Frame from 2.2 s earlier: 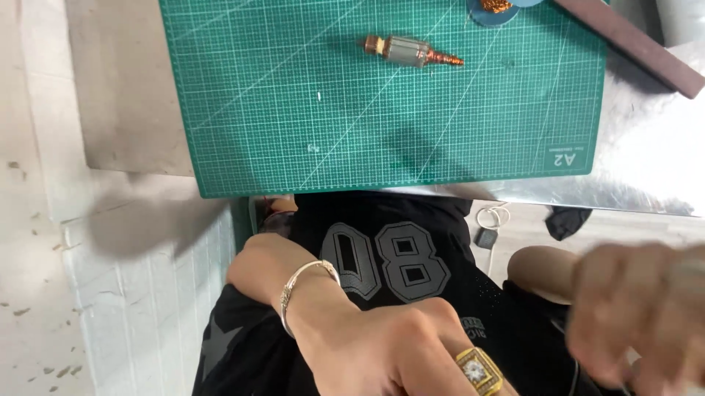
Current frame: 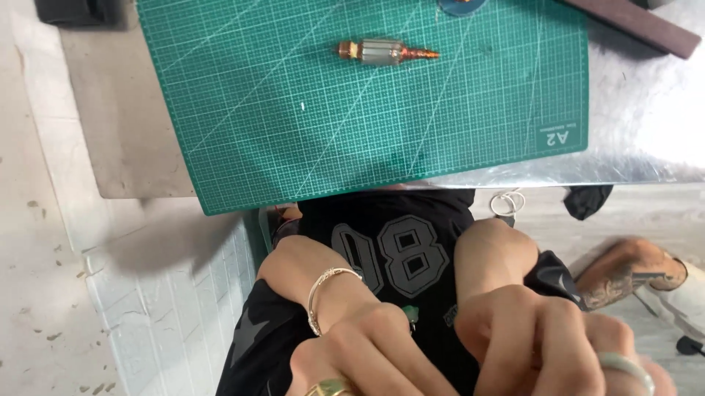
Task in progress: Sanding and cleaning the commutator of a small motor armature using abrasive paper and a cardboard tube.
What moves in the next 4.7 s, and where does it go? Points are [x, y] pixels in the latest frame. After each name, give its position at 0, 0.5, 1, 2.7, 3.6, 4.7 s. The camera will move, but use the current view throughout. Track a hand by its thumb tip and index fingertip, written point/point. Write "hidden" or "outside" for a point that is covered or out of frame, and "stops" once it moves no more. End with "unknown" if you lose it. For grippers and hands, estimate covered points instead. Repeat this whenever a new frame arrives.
left hand: [359, 330]/[364, 320] [437, 360]/[420, 323] [458, 371]/[425, 339] unknown

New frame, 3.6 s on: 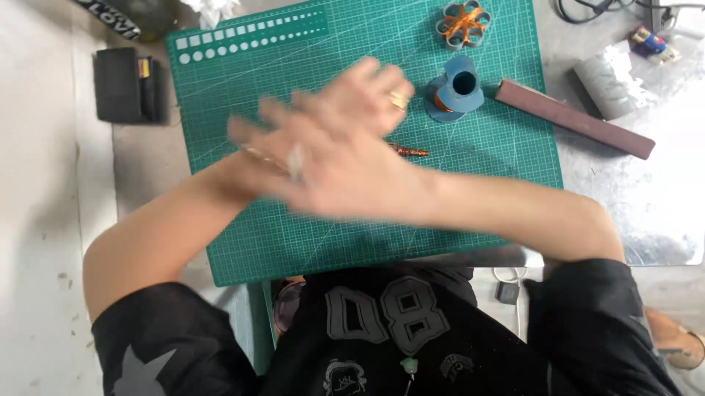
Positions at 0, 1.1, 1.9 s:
small motor armature with copper windings: [399, 150] [384, 141] [361, 104]
left hand: [391, 95]/[381, 108] [394, 161]/[392, 137] [371, 111]/[375, 105]
right hand: [283, 183]/[238, 169] [411, 139]/[405, 133] [410, 135]/[415, 139]

